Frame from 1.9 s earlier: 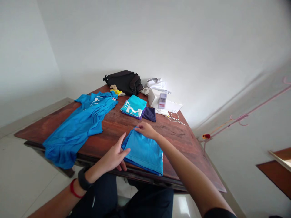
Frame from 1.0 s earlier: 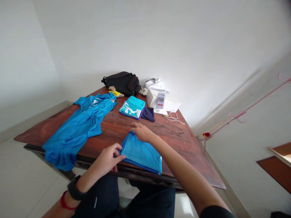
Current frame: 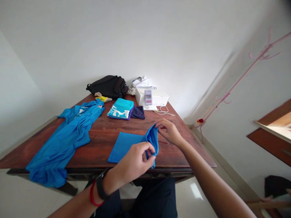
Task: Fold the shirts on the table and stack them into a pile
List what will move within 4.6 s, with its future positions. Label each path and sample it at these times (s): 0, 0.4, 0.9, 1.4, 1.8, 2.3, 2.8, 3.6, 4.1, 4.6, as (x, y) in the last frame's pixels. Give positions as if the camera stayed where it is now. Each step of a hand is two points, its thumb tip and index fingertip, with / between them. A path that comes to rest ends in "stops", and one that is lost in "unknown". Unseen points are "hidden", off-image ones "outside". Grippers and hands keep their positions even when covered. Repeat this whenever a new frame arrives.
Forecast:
blue T-shirt with yellow logo: (136, 142) (149, 150) (153, 148) (153, 152) (153, 152) (152, 152) (153, 152) (155, 151) (151, 149) (153, 151)
left hand: (154, 157)/(155, 156) (197, 168)/(198, 167) (176, 175)/(179, 168) (120, 166)/(124, 151) (121, 165)/(124, 151) (126, 129)/(124, 128) (123, 132)/(122, 134) (149, 156)/(148, 141) (149, 158)/(146, 139) (148, 156)/(143, 140)
right hand: (159, 129)/(155, 129) (187, 139)/(185, 138) (196, 144)/(196, 145) (199, 168)/(194, 166) (199, 172)/(198, 175) (185, 138)/(188, 144) (186, 139)/(186, 142) (166, 146)/(169, 137) (154, 150)/(156, 139) (178, 147)/(180, 140)

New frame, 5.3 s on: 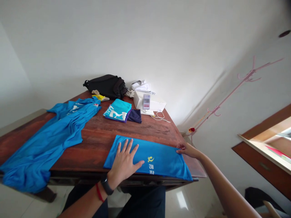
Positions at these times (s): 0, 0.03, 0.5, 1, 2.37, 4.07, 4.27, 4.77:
blue T-shirt with yellow logo: (148, 157) (148, 157) (148, 158) (148, 156) (128, 154) (136, 152) (133, 153) (132, 155)
left hand: (142, 161)/(139, 145) (142, 161)/(139, 145) (141, 161)/(138, 145) (149, 155)/(150, 145) unknown
right hand: (176, 151)/(179, 151) (176, 151)/(179, 151) (176, 152)/(175, 146) (162, 143)/(161, 136) (139, 154)/(137, 145) unknown

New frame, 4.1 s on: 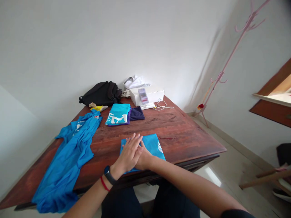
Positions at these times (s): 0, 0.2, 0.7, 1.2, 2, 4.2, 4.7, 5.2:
blue T-shirt with yellow logo: (145, 150) (144, 151) (144, 153) (143, 152) (143, 156) (139, 98) (115, 112) (120, 113)
left hand: (141, 147)/(144, 137) (136, 145)/(137, 135) (141, 151)/(140, 139) (143, 155)/(140, 139) (159, 138)/(155, 132) (157, 147)/(149, 143) (102, 101)/(106, 102) (118, 109)/(114, 107)

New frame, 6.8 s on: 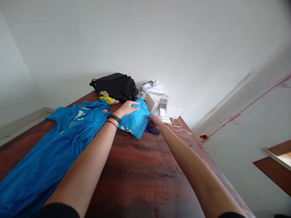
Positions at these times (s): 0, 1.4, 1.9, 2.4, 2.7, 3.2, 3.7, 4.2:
left hand: (139, 110)/(141, 104) (136, 105)/(137, 99) (131, 110)/(125, 104) (130, 114)/(121, 104) (140, 108)/(141, 105) (141, 115)/(138, 108) stops

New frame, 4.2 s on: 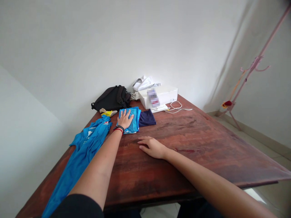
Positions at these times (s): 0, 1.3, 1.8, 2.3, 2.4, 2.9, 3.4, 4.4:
right hand: (140, 147)/(136, 144) (142, 143)/(138, 144) (141, 144)/(139, 145) (144, 140)/(141, 140) (144, 139)/(141, 139) (144, 134)/(143, 138) (143, 138)/(145, 141) (143, 137)/(145, 141)

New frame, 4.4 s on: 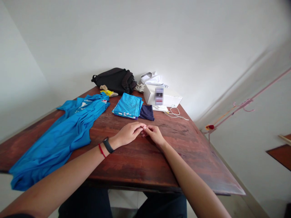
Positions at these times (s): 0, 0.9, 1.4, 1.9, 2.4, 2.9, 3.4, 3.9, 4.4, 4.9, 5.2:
blue T-shirt with small white logo: (66, 137) (66, 137) (66, 137) (66, 137) (64, 137) (114, 135) (122, 136) (132, 131) (131, 139) (130, 142) (131, 142)
left hand: (143, 128)/(147, 127) (141, 129)/(143, 132) (133, 117)/(133, 116) (103, 106)/(93, 106) (111, 106)/(103, 100) (153, 157)/(161, 137) (154, 176)/(161, 167) (124, 160)/(157, 151) (139, 136)/(143, 132) stops
right hand: (144, 127)/(142, 132) (144, 126)/(141, 132) (144, 126)/(141, 132) (145, 125)/(141, 132) (145, 125)/(141, 132) (150, 120)/(144, 128) (148, 123)/(147, 126) (159, 118)/(158, 120) (164, 118)/(163, 119) (150, 124)/(148, 125) (150, 125)/(148, 125)

